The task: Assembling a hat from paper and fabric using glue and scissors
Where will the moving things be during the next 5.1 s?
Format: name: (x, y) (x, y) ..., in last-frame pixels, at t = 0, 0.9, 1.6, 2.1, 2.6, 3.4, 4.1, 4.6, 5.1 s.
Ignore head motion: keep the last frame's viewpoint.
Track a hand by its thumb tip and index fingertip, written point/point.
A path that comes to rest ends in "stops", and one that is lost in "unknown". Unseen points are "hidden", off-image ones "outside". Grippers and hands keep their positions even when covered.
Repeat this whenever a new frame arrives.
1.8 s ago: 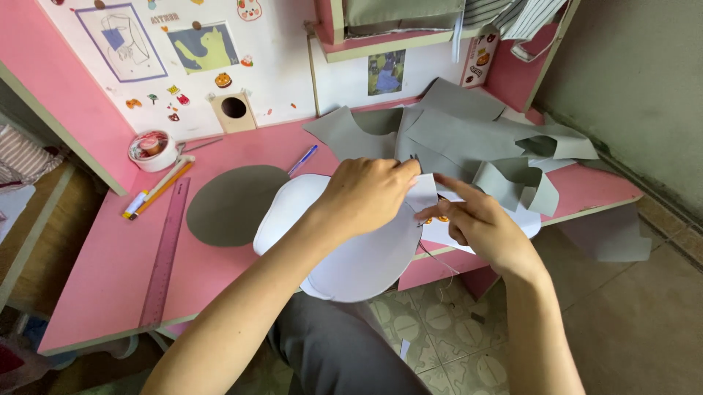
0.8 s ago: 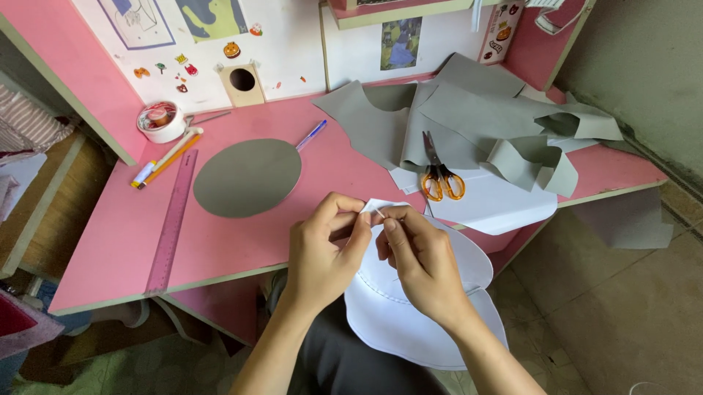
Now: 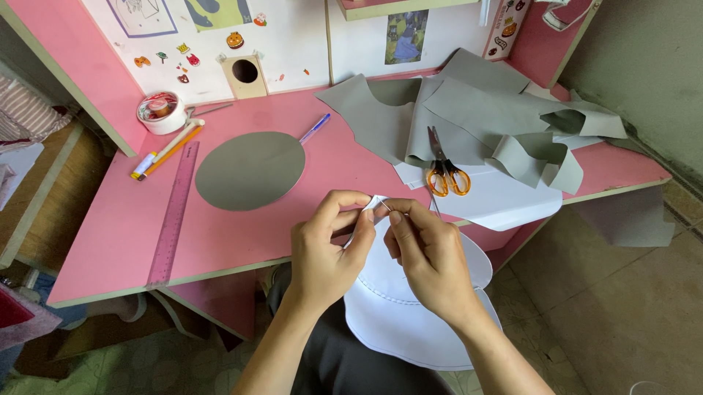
partly sewn white and grey hat body: (400, 296) (390, 292) (390, 295) (381, 282) (336, 257) (313, 248) (320, 244) (330, 244) (338, 253)
round grey fabric piece with white backing: (250, 170) (250, 170) (250, 170) (250, 170) (250, 170) (250, 170) (231, 135) (288, 131) (255, 94)
left hand: (365, 214)/(372, 207) (367, 212)/(372, 218) (366, 211)/(374, 215) (359, 208)/(378, 206) (338, 168)/(343, 176) (262, 170)/(271, 143) (195, 102)/(194, 98) (188, 99)/(190, 101) (163, 120)/(149, 108)
right hand: (399, 218)/(376, 218) (401, 218)/(380, 215) (400, 216)/(378, 215) (395, 214)/(371, 224) (363, 189)/(339, 197) (342, 171)/(323, 173) (356, 164)/(339, 169) (365, 162)/(348, 168) (362, 187)/(347, 197)

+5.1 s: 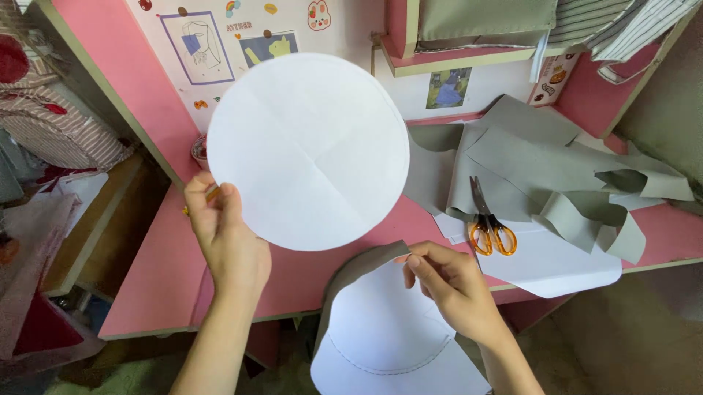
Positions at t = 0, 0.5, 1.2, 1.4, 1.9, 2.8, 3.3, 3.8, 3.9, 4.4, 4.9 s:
partly sewn white and grey hat body: (384, 327) (385, 332) (395, 349) (399, 341) (388, 355) (392, 375) (394, 378) (391, 375) (390, 375) (389, 371) (386, 353)
round grey fabric piece with white backing: (309, 153) (386, 165) (331, 282) (310, 230) (357, 240) (394, 251) (397, 249) (396, 252) (395, 252) (390, 256) (379, 240)
left hand: (228, 188)/(216, 176) (315, 239)/(292, 214) (278, 269)/(202, 240) (353, 324)/(376, 318) (352, 229)/(348, 235) (375, 263)/(383, 264) (384, 265)/(387, 264) (378, 266)/(383, 266) (375, 266)/(381, 266) (383, 277)/(393, 271) (347, 248)/(357, 242)
right hand: (413, 259)/(396, 266) (408, 264)/(396, 275) (420, 251)/(413, 269) (403, 249)/(388, 262) (415, 260)/(404, 255) (404, 278)/(383, 286) (405, 278)/(382, 283) (404, 278)/(388, 295) (404, 278)/(388, 298) (400, 270)/(385, 287) (413, 294)/(398, 285)

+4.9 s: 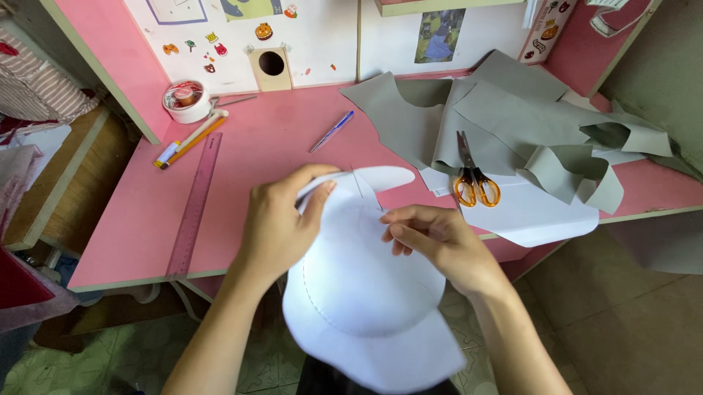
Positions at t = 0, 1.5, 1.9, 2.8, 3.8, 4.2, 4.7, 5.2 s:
partly sewn white and grey hat body: (368, 285) (342, 246) (348, 251) (337, 214) (337, 266) (335, 264) (322, 265) (332, 210)
round grey fabric piece with white backing: (362, 180) (347, 138) (357, 152) (318, 105) (318, 203) (319, 202) (320, 201) (268, 170)
left hand: (328, 181)/(339, 174) (295, 135)/(304, 125) (322, 157)/(334, 148) (265, 109)/(266, 100) (318, 249)/(339, 245) (318, 270)/(332, 231) (323, 138)/(334, 129) (354, 167)/(349, 102)
right hand: (397, 231)/(382, 224) (406, 214)/(392, 203) (411, 191)/(403, 181) (429, 176)/(413, 178) (391, 227)/(375, 234) (392, 223)/(380, 227) (382, 195)/(381, 206) (367, 144)/(349, 157)

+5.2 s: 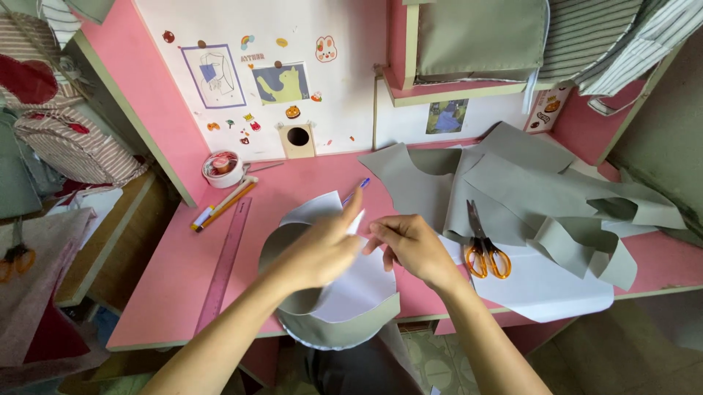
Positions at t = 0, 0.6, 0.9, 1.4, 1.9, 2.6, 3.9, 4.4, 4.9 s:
partly sewn white and grey hat body: (346, 291) (330, 272) (328, 272) (330, 272) (361, 288) (339, 282) (388, 380) outside outside
round grey fabric piece with white backing: (291, 258) (261, 180) (265, 170) (237, 159) (293, 224) (270, 230) (357, 258) (384, 305) (376, 323)
left hand: (365, 257)/(362, 196) (238, 162)/(252, 137) (225, 159)/(239, 137) (212, 141)/(215, 119) (336, 240)/(357, 195) (331, 203)/(331, 205) (347, 273)/(356, 290) (376, 327)/(390, 330) (379, 343)/(389, 338)
right hand: (378, 231)/(362, 241) (358, 194)/(345, 194) (343, 200)/(338, 194) (349, 191)/(336, 196) (361, 211)/(355, 211) (352, 201)/(344, 204) (389, 272)/(374, 277) (418, 322)/(402, 323) (411, 336)/(404, 347)

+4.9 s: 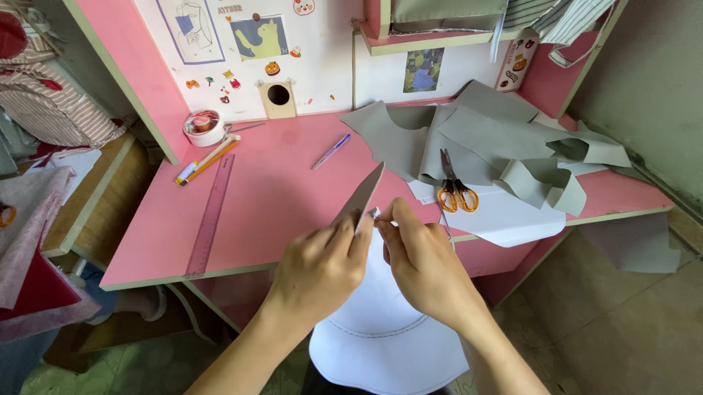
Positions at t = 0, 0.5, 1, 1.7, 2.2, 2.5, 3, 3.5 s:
partly sewn white and grey hat body: (382, 313) (377, 298) (397, 292) (441, 322) (418, 309) (399, 295) (390, 305) (392, 306)
round grey fabric piece with white backing: (354, 208) (357, 203) (298, 206) (379, 244) (363, 231) (306, 224) (339, 234) (342, 235)
left hand: (356, 223)/(365, 221) (355, 228)/(354, 209) (272, 201)/(264, 177) (419, 310)/(424, 260) (375, 277)/(401, 222) (271, 213)/(293, 200) (338, 238)/(321, 247) (351, 233)/(354, 224)
right hand: (385, 224)/(379, 235) (397, 225)/(390, 228) (417, 201)/(417, 208) (410, 213)/(416, 196) (418, 201)/(420, 209) (407, 233)/(409, 237) (394, 231)/(389, 231) (385, 234)/(381, 234)

